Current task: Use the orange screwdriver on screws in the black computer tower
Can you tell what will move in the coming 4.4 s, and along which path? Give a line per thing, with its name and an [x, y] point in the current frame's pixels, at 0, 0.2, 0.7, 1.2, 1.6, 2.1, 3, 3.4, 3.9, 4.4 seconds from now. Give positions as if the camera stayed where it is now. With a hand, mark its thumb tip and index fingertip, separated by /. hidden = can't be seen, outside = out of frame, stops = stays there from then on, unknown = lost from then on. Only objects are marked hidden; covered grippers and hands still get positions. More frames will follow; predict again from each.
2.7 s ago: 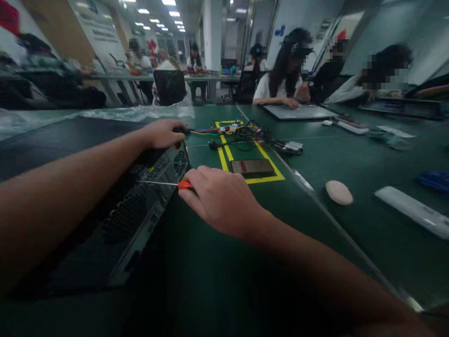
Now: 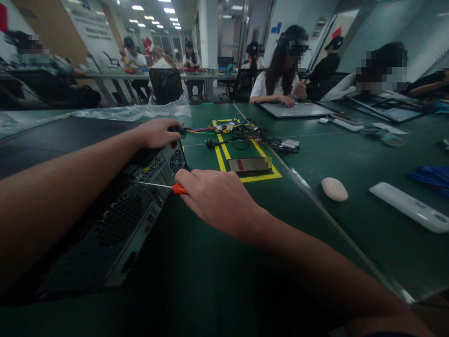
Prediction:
right hand: [184, 187]/[182, 184] [186, 186]/[185, 186] [184, 188]/[185, 185] [179, 191]/[186, 191] [178, 192]/[180, 179] [186, 183]/[181, 181] [184, 186]/[185, 183] [178, 187]/[188, 189] [188, 182]/[180, 178] [186, 182]/[179, 176]

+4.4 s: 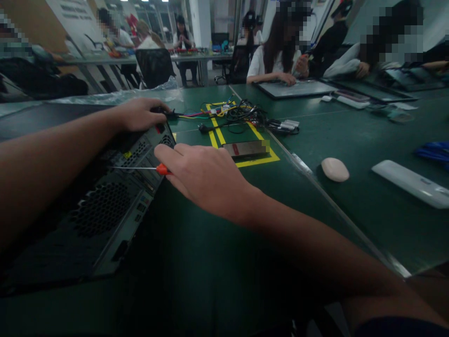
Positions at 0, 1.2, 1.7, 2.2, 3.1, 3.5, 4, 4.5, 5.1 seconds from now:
right hand: [170, 165]/[164, 159] [157, 171]/[168, 170] [165, 167]/[160, 160] [166, 164]/[159, 160] [156, 172]/[171, 172] [169, 164]/[161, 159] [170, 164]/[159, 155] [165, 167]/[166, 163] [155, 174]/[171, 174]

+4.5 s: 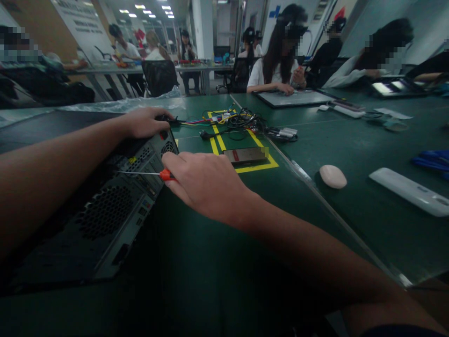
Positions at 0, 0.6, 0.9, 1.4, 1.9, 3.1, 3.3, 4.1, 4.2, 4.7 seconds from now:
right hand: [169, 172]/[169, 168] [159, 178]/[173, 178] [170, 171]/[166, 167] [171, 168]/[166, 169] [166, 170]/[169, 172] [172, 170]/[167, 164] [173, 170]/[166, 161] [167, 174]/[176, 175] [163, 176]/[177, 181] [173, 169]/[167, 167]

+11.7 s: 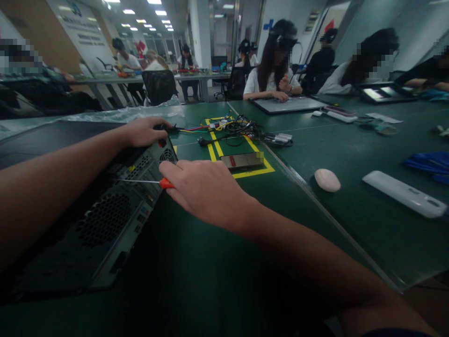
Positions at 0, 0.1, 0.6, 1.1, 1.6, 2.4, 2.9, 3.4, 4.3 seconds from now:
right hand: [169, 181]/[169, 177] [169, 181]/[169, 177] [167, 182]/[167, 176] [167, 181]/[163, 172] [171, 177]/[165, 173] [164, 181]/[168, 176] [172, 176]/[158, 167] [173, 176]/[160, 169] [166, 185]/[161, 172]

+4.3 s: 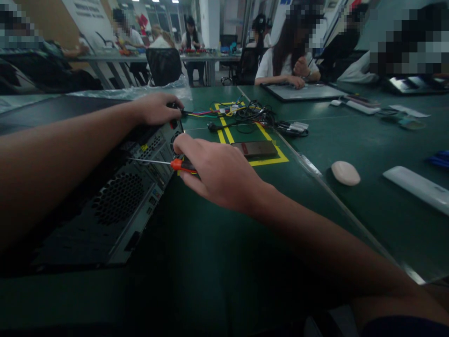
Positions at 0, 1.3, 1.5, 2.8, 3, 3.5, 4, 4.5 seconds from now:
right hand: [184, 166]/[177, 153] [191, 163]/[182, 152] [189, 165]/[185, 154] [188, 160]/[177, 151] [188, 160]/[182, 154] [180, 161]/[187, 163] [191, 156]/[176, 147] [182, 164]/[188, 165]

